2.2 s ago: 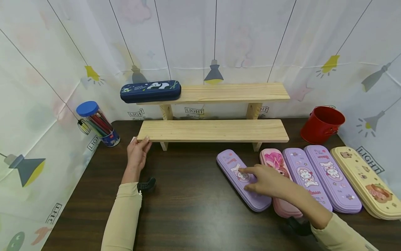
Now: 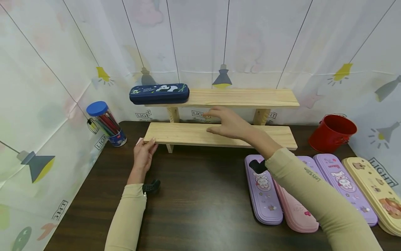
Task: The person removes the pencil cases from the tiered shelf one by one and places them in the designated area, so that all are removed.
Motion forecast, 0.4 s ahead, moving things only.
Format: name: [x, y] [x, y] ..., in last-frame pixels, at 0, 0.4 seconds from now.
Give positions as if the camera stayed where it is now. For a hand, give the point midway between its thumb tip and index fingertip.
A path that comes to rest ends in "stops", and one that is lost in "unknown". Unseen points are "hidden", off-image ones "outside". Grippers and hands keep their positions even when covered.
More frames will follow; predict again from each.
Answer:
right hand: [211, 123] [195, 104]

